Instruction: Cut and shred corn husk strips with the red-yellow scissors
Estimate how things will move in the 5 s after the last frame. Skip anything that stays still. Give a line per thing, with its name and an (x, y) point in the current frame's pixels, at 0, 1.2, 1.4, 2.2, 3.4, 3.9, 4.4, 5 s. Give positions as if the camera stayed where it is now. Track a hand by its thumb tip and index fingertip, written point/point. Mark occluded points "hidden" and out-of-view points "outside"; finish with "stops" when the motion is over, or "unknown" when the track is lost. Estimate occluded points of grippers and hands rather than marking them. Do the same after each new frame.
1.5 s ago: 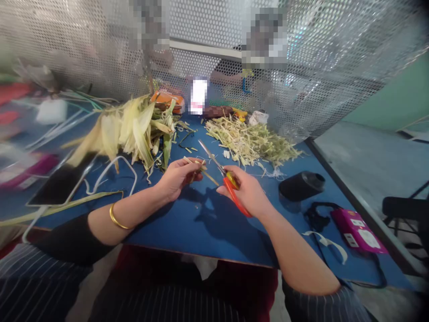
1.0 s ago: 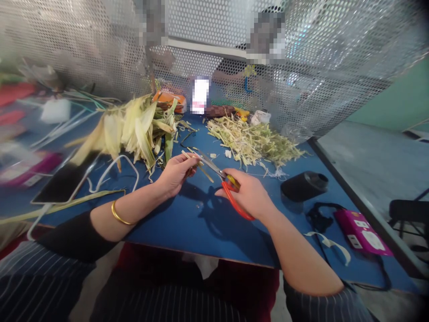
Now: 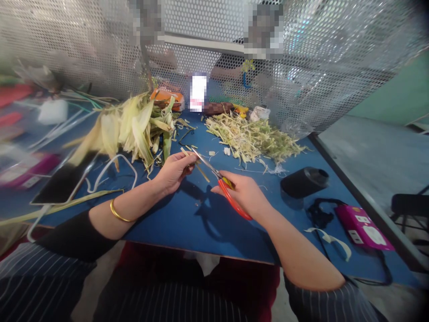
red and yellow scissors: (222, 180) (215, 154) (227, 159) (248, 160) (219, 201) (215, 198) (212, 197) (211, 198)
small knotted corn husk strip: (196, 162) (172, 140) (171, 141) (187, 150) (191, 149) (191, 150) (195, 152) (196, 153)
left hand: (200, 157)/(197, 159) (170, 134)/(169, 137) (170, 134)/(169, 137) (183, 143)/(183, 145) (191, 152)/(188, 148) (194, 155)/(189, 151) stops
right hand: (214, 187)/(215, 183) (217, 155)/(215, 153) (228, 160)/(226, 157) (237, 166)/(241, 158) (209, 210)/(212, 196) (209, 200)/(206, 193) (205, 197)/(203, 193) (200, 199)/(202, 197)

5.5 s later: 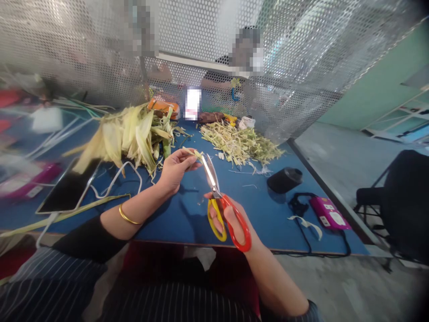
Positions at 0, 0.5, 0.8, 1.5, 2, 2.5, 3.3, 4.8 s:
red and yellow scissors: (220, 199) (217, 199) (219, 197) (218, 199) (217, 200) (239, 196) hidden (233, 197)
small knotted corn husk strip: (197, 155) (197, 158) (198, 159) (199, 161) (199, 161) (199, 159) (201, 158) (205, 176)
left hand: (198, 157)/(195, 156) (200, 162)/(196, 157) (200, 164)/(199, 159) (202, 166)/(201, 160) (200, 165)/(200, 160) (194, 158)/(193, 157) (196, 159)/(194, 157) (207, 173)/(208, 177)
right hand: (226, 205)/(209, 197) (230, 196)/(203, 199) (232, 190)/(204, 197) (225, 191)/(203, 201) (223, 192)/(203, 202) (239, 202)/(225, 190) unknown

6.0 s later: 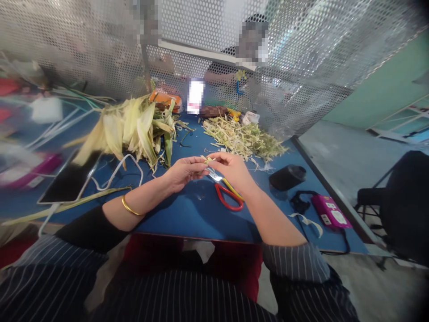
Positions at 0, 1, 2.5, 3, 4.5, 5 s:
left hand: (207, 164)/(208, 163) (214, 168)/(213, 173) (210, 165)/(211, 167) (210, 163)/(214, 163) (207, 159)/(206, 163) (206, 159)/(204, 162)
right hand: (209, 162)/(208, 159) (215, 161)/(213, 162) (207, 171)/(207, 181) (207, 170)/(208, 180) (208, 168)/(206, 176) (207, 167)/(206, 176)

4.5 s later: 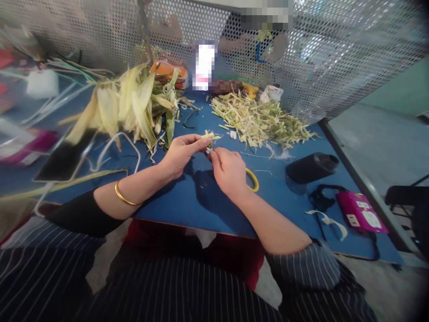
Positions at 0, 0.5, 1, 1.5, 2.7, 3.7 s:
left hand: (211, 140)/(209, 146) (210, 140)/(208, 144) (207, 138)/(204, 145) (214, 150)/(207, 153) (214, 148)/(211, 150) (203, 136)/(201, 140)
right hand: (212, 152)/(210, 162) (211, 151)/(209, 161) (207, 158)/(209, 161) (216, 152)/(217, 160) (212, 153)/(214, 159) (248, 125)/(240, 127)

